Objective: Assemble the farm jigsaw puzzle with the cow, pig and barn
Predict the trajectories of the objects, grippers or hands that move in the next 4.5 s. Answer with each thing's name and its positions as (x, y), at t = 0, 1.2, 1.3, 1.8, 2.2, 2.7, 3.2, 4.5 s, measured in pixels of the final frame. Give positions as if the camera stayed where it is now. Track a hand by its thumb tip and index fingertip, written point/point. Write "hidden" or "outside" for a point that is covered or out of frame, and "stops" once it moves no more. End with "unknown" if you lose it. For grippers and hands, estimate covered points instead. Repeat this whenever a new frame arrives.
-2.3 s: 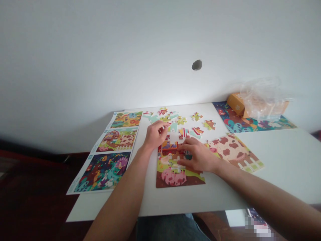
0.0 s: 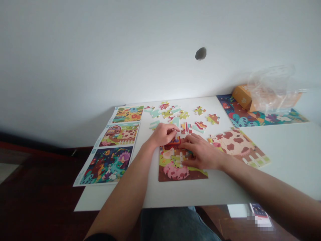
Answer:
green and brown puzzle piece: (213, 118) (213, 118) (213, 118) (213, 118) (213, 118) (205, 122) (206, 129) (214, 117)
left hand: (176, 133)/(179, 133) (175, 133)/(180, 133) (176, 133)/(180, 133) (175, 133)/(180, 133) (176, 133)/(181, 132) (150, 121)/(152, 117) (157, 122)/(159, 121) (180, 135)/(184, 133)
right hand: (183, 163)/(179, 150) (183, 162)/(180, 150) (183, 162)/(181, 150) (183, 162)/(181, 151) (183, 163)/(181, 152) (210, 120)/(208, 116) (210, 128)/(204, 128) (217, 111)/(221, 110)

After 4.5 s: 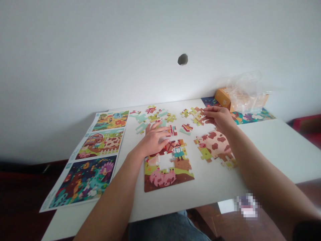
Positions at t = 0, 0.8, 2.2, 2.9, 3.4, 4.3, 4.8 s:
cow and fence puzzle section: (217, 147) (217, 147) (214, 153) (213, 153) (212, 154) stops
left hand: (168, 139)/(172, 137) (168, 139)/(171, 134) (180, 157)/(185, 146) (180, 157)/(184, 147) stops
right hand: (202, 113)/(205, 112) (188, 122)/(189, 118) (202, 151)/(197, 138) (200, 165)/(190, 140) (200, 164)/(192, 139) (198, 168)/(189, 149) (197, 153)/(187, 141)

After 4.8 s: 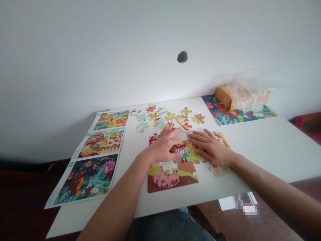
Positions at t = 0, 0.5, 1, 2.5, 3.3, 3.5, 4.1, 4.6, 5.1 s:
pig and barn puzzle section: (171, 167) (171, 167) (171, 167) (158, 176) (156, 172) stops
cow and fence puzzle section: (211, 153) (211, 152) (211, 153) (208, 167) stops
green and brown puzzle piece: (198, 118) (198, 118) (198, 118) (198, 118) (198, 118) (199, 118) (198, 120) (186, 134) (184, 135)
left hand: (181, 156)/(183, 147) (182, 155)/(183, 146) (182, 155)/(184, 146) (165, 174)/(163, 153) (149, 134)/(146, 121) (149, 127)/(148, 119) (155, 134)/(154, 124) unknown
right hand: (197, 151)/(187, 139) (197, 151)/(186, 139) (197, 152)/(186, 140) (196, 166)/(188, 149) (201, 119)/(198, 110) (199, 119)/(198, 115) (196, 122)/(200, 116) (188, 127)/(188, 133) (187, 132)/(186, 130)

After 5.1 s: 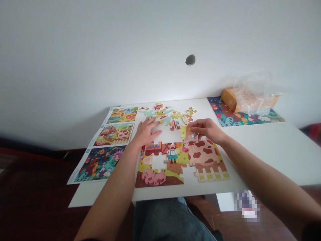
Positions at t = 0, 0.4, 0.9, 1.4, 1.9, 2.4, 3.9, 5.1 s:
green and brown puzzle piece: (187, 132) (185, 157) (185, 161) (186, 158) (188, 167) (187, 173) (192, 167) (203, 122)
left hand: (160, 131)/(159, 122) (160, 131)/(160, 122) (179, 151)/(183, 142) (190, 192)/(183, 155) (184, 190)/(177, 159) (180, 182)/(182, 171) (188, 178)/(188, 164) (183, 174)/(185, 166)
right hand: (190, 130)/(189, 129) (185, 155)/(184, 154) (187, 158)/(185, 157) (189, 151)/(186, 150) (189, 158)/(187, 157) (189, 163)/(188, 163) (190, 156)/(190, 156) (206, 118)/(206, 118)

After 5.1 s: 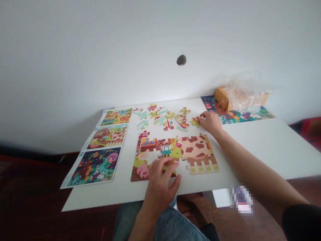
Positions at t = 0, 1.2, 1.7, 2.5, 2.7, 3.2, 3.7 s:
green and brown puzzle piece: (196, 121) (175, 116) stops
left hand: (176, 174)/(178, 165) (147, 124)/(142, 122) (148, 126)/(146, 122) (158, 130)/(158, 123) (160, 131)/(159, 122) (156, 128)/(157, 123) (162, 133)/(165, 128)
right hand: (200, 118)/(200, 117) (187, 131)/(186, 125) (186, 129)/(187, 123) (187, 127)/(184, 122) (187, 127)/(184, 122) (186, 129)/(182, 125) (186, 130)/(181, 127)

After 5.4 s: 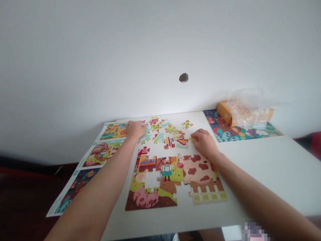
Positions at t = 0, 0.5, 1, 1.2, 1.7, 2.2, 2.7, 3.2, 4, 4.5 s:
left hand: (147, 126)/(143, 123) (156, 137)/(156, 131) (164, 146)/(165, 139) (166, 150)/(170, 145) (171, 161)/(177, 150) (171, 162)/(176, 149) (175, 162)/(179, 147) (175, 162)/(179, 148) (175, 161)/(178, 147) (175, 153)/(174, 139)
right hand: (196, 138)/(192, 137) (188, 141)/(187, 137) (189, 140)/(188, 135) (189, 140)/(188, 137) (195, 140)/(191, 135) (194, 141)/(191, 132) (186, 148)/(184, 144) (183, 146)/(180, 140) (184, 142)/(184, 136) (185, 140)/(186, 134)

